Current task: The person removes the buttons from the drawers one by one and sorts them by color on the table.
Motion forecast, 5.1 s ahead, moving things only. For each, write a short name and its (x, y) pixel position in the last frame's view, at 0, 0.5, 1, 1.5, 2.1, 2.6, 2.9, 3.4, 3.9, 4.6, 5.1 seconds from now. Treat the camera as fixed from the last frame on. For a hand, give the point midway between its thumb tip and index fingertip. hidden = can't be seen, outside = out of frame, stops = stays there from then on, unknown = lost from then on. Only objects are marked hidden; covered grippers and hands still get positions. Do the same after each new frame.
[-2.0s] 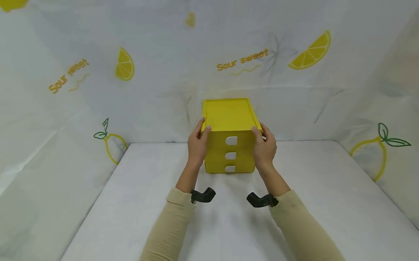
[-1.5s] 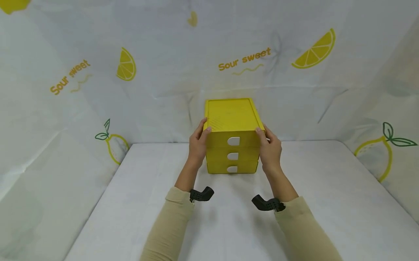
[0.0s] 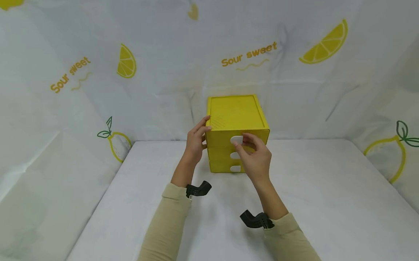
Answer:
yellow drawer with white handle: (236, 130) (236, 130) (237, 134) (237, 137) (238, 144) (238, 147) (238, 150) (238, 153) stops
right hand: (243, 139) (244, 139) (245, 142) (246, 146) (247, 155) (247, 160) (248, 164) (249, 170) (256, 165) (253, 140) (251, 146)

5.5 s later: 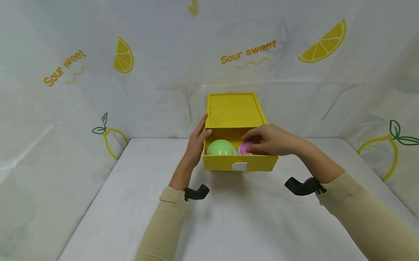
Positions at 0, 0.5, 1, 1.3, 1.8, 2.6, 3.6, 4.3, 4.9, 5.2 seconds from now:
pink push button: (251, 149) (253, 148) (250, 147) (250, 149) (249, 147) (249, 139) (298, 135) (288, 152) (284, 158) (282, 158)
right hand: (250, 148) (251, 146) (251, 145) (252, 147) (250, 146) (257, 138) (312, 131) (295, 146) (292, 151) (290, 152)

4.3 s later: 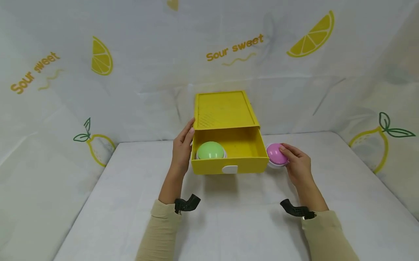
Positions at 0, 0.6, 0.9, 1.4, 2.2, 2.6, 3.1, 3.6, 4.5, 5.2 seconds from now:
pink push button: (278, 155) (275, 158) (271, 157) (275, 156) (273, 155) (272, 155) (259, 164) stops
right hand: (286, 144) (284, 148) (282, 150) (280, 151) (280, 153) (280, 153) (285, 146) (283, 128) (227, 133) (213, 145)

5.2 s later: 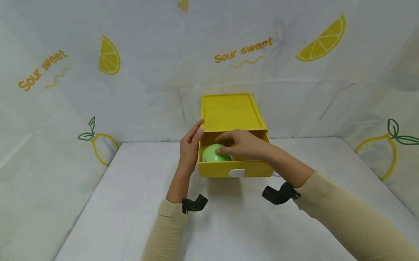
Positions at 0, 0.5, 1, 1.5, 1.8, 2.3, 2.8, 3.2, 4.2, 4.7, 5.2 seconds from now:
pink push button: (276, 174) (276, 174) (276, 174) (276, 174) (276, 174) (276, 174) (276, 174) (276, 174) (276, 174) (276, 174) (284, 158)
green push button: (216, 154) (216, 154) (217, 153) (216, 151) (217, 148) (249, 131) (289, 138) (294, 164) (287, 185) (287, 184) (285, 181)
right hand: (220, 148) (219, 151) (219, 153) (214, 150) (217, 145) (254, 122) (297, 130) (302, 154) (295, 177) (291, 182) (288, 179)

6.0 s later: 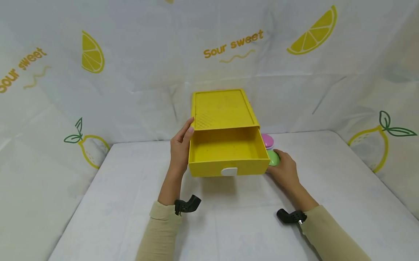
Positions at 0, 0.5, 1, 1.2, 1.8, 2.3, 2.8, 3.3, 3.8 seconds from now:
yellow drawer with white handle: (228, 153) (228, 153) (228, 153) (228, 153) (228, 153) (228, 153) (227, 151) (227, 147) (225, 140)
right hand: (274, 158) (275, 155) (279, 136) (280, 135) (250, 167) (237, 171) (237, 166) (237, 161) (235, 150)

